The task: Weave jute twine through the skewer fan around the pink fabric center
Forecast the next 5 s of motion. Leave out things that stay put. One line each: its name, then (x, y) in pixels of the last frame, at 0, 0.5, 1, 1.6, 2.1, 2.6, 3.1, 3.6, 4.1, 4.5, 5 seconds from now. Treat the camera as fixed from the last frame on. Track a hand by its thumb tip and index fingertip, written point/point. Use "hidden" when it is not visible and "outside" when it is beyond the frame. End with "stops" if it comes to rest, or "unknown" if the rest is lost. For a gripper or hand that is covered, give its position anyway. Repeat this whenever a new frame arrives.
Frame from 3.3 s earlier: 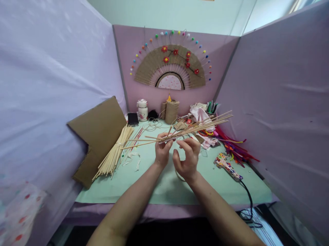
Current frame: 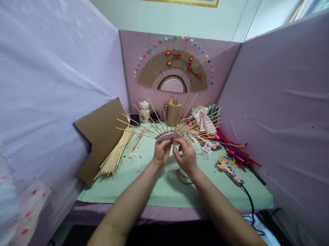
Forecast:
length of jute twine: (179, 174) (180, 173) (180, 173) (219, 155) (208, 168) (190, 175) (187, 173) (187, 173) (188, 173) (205, 163) (205, 163)
left hand: (171, 140)/(170, 136) (166, 135)/(165, 137) (166, 135)/(165, 136) (165, 135)/(162, 136) (163, 134)/(161, 135) (161, 133)/(159, 134) (166, 135)/(165, 136) (166, 135)/(165, 137) stops
right hand: (175, 146)/(174, 140) (176, 142)/(178, 138) (179, 139)/(181, 139) (208, 111)/(208, 107) (211, 127)/(208, 127) (194, 149)/(191, 151) (175, 143)/(174, 134) (177, 143)/(177, 133) (177, 142)/(177, 134) (177, 144)/(178, 134) (177, 145)/(177, 135)

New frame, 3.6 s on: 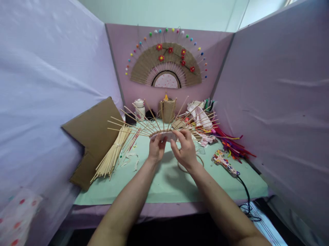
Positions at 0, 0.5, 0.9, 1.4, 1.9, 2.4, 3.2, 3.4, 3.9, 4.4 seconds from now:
length of jute twine: (183, 169) (184, 170) (200, 158) stops
left hand: (161, 133)/(160, 134) (162, 133)/(162, 135) (161, 133)/(161, 134) (162, 133)/(163, 134) (161, 133)/(163, 134) (159, 132)/(160, 133) (157, 132)/(160, 133) (156, 131)/(157, 133) (157, 132)/(157, 134) (153, 132)/(155, 133)
right hand: (172, 140)/(172, 130) (172, 139)/(172, 131) (172, 141)/(172, 131) (172, 142)/(172, 132) (167, 144)/(167, 133) (171, 138)/(171, 129) (168, 140)/(166, 130) (173, 141)/(172, 136) (175, 136)/(169, 130) (179, 141)/(177, 139)

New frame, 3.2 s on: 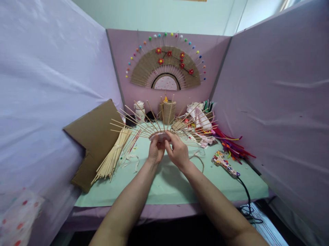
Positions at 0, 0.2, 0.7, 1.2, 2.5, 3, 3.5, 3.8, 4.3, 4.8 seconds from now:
skewer fan with pink fabric center: (163, 135) (163, 135) (163, 136) (163, 135) (163, 136) (163, 136) (172, 130) (174, 130) (172, 136) (171, 136)
left hand: (157, 133)/(159, 134) (155, 133)/(156, 135) (156, 133)/(157, 135) (153, 134)/(154, 134) (154, 135)/(155, 134) (152, 136)/(153, 134) (166, 137)/(165, 136) (170, 142)/(170, 135) (163, 142)/(163, 130) (163, 142)/(161, 131)
right hand: (167, 142)/(166, 132) (173, 142)/(171, 138) (175, 138)/(168, 132) (179, 143)/(177, 140) unknown

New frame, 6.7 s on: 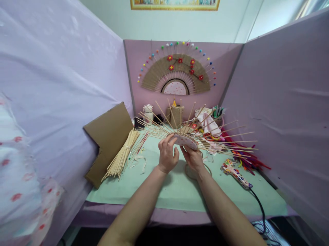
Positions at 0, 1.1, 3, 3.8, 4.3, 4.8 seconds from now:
skewer fan with pink fabric center: (183, 140) (183, 141) (172, 136) (175, 140) stops
length of jute twine: (206, 167) (206, 167) (206, 167) (190, 173) stops
left hand: (175, 148)/(177, 138) (176, 149)/(177, 142) (172, 140)/(169, 138) (176, 143)/(177, 138) stops
right hand: (185, 145)/(188, 140) (184, 145)/(186, 139) (228, 149)/(223, 145) (182, 145)/(180, 133) (182, 142)/(180, 133) (178, 144)/(178, 133)

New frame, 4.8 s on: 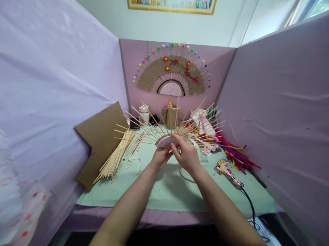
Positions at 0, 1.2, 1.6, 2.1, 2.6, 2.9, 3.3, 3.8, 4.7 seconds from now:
skewer fan with pink fabric center: (169, 140) (167, 137) (166, 137) (163, 136) (165, 136) (165, 136) (162, 136) stops
length of jute twine: (182, 174) (181, 170) (183, 169) (189, 167) (240, 132) (219, 119) (161, 192) (168, 206) (168, 206)
colorful patterned hot glue gun: (228, 173) (228, 173) (228, 173) (228, 173) (228, 173) (228, 173) (228, 173) (228, 173) (242, 158)
left hand: (172, 144)/(173, 139) (166, 139)/(165, 137) (166, 140)/(163, 138) (164, 139)/(160, 137) (164, 140)/(161, 138) (165, 140)/(162, 137) (163, 139)/(159, 136) (162, 139)/(158, 137) (162, 141)/(158, 139)
right hand: (173, 144)/(172, 134) (178, 153)/(179, 152) (176, 150)/(178, 150) (192, 144)/(194, 142) (236, 104)/(236, 98) (221, 94)/(220, 87) (172, 198)/(164, 201) (208, 180)/(201, 172) (236, 165)/(230, 162)

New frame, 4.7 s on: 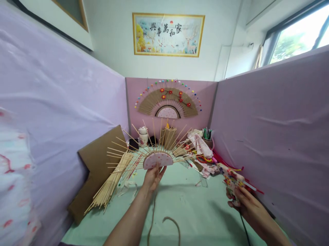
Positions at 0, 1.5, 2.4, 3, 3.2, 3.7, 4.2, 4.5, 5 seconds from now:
skewer fan with pink fabric center: (158, 159) (166, 166) (166, 167) (167, 166) (167, 167) (168, 167) stops
colorful patterned hot glue gun: (231, 182) (184, 171) (186, 172) (188, 172) (189, 171) (190, 171) (192, 171) (193, 171) (197, 172)
left hand: (159, 163)/(156, 162) (173, 170)/(171, 165) (174, 170)/(172, 166) (174, 170)/(171, 164) stops
right hand: (233, 190)/(228, 187) (180, 176)/(181, 181) (182, 176)/(182, 182) (184, 175)/(183, 180) (184, 175)/(182, 180) (185, 175)/(184, 180) (186, 175)/(184, 179) (187, 175)/(184, 178) (191, 176)/(191, 180)

